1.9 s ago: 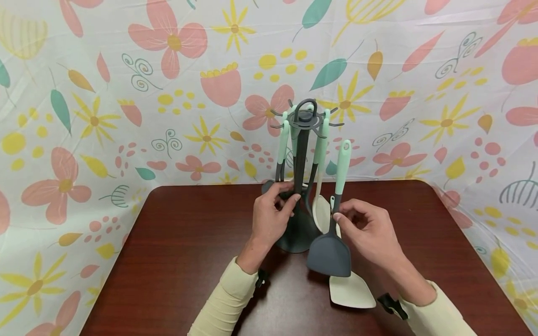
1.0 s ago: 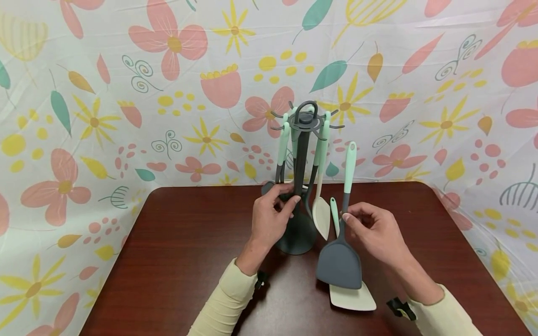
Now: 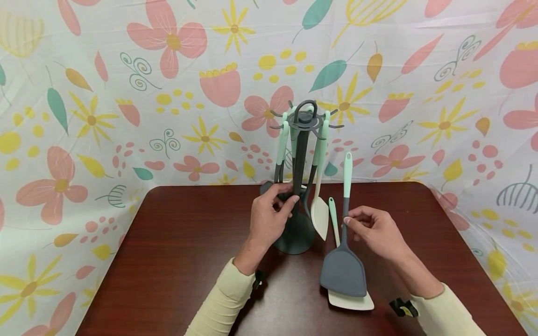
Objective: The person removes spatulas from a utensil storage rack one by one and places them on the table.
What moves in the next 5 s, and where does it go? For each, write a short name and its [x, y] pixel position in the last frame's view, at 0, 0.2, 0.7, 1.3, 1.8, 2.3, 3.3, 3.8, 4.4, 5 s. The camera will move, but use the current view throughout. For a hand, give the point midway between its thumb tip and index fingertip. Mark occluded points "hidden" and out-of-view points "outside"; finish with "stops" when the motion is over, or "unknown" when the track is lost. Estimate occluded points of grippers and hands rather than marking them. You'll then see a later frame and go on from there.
gray spatula with mint handle: [344, 240] [346, 241] [348, 245] [349, 250] [347, 253] [348, 254] [346, 257] stops
right hand: [354, 219] [355, 219] [356, 224] [356, 230] [354, 233] [353, 236] [351, 240] stops

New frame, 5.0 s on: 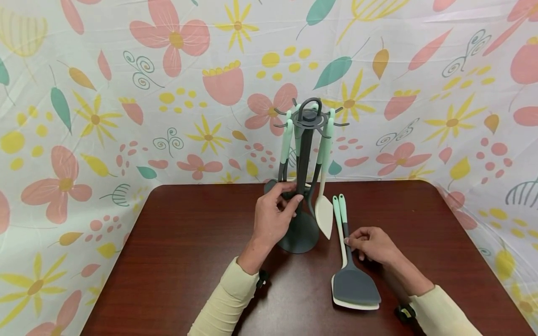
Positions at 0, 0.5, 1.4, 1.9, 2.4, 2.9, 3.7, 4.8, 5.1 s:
right hand: [355, 243] [355, 242] [356, 243] [357, 243] [358, 243] [363, 233] [355, 215] [340, 200] [335, 197]

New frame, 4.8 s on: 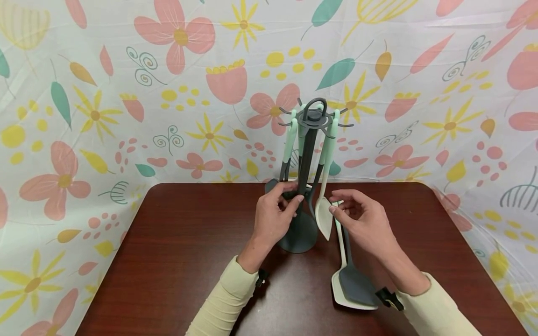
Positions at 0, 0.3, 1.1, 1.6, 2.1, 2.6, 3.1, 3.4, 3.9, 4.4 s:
white spatula with mint handle: [324, 187] [324, 187] [323, 188] [323, 188] [325, 188] [329, 188] [332, 188] [335, 188] [342, 189] [350, 192]
right hand: [341, 201] [336, 197] [328, 193] [328, 194] [329, 194] [333, 193] [336, 193] [339, 194] [345, 195] [354, 199]

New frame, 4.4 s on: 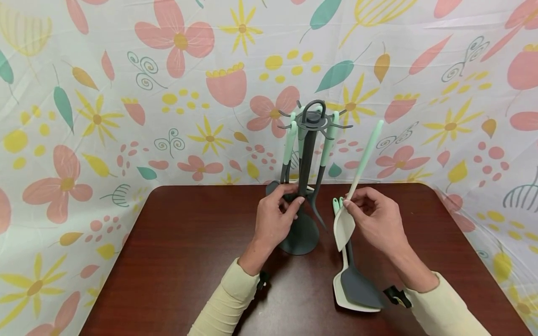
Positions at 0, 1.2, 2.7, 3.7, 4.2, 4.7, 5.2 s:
white spatula with mint handle: [351, 193] [359, 203] [364, 219] [362, 232] [360, 238] [359, 244] [358, 248]
right hand: [354, 201] [363, 212] [369, 226] [368, 235] [367, 242] [366, 248] [366, 252]

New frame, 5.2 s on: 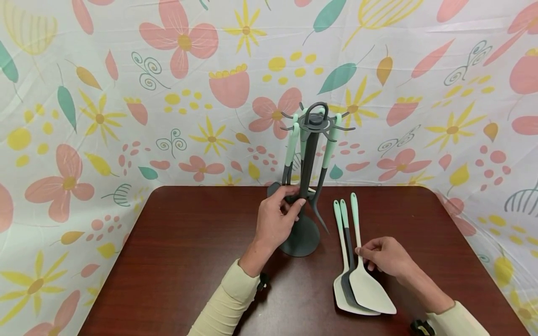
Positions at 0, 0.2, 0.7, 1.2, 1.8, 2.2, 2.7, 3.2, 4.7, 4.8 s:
right hand: [367, 254] [367, 255] [366, 257] [366, 257] [370, 252] [370, 245] [365, 228] [358, 213] [336, 191] [335, 190]

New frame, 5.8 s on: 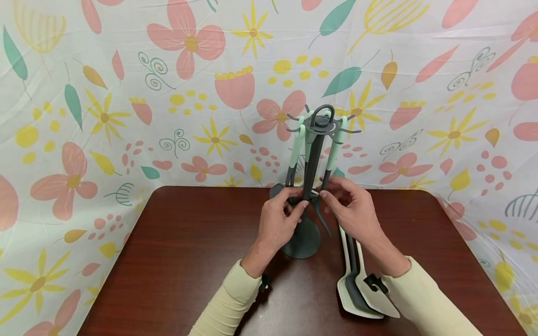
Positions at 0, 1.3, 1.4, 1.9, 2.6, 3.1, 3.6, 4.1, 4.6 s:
gray slotted turner with mint handle: [325, 181] [325, 180] [325, 179] [328, 179] [331, 178] [335, 177] [340, 177] [348, 178] [358, 182]
right hand: [332, 187] [331, 188] [332, 188] [333, 187] [337, 186] [339, 185] [344, 185] [350, 188] [361, 192]

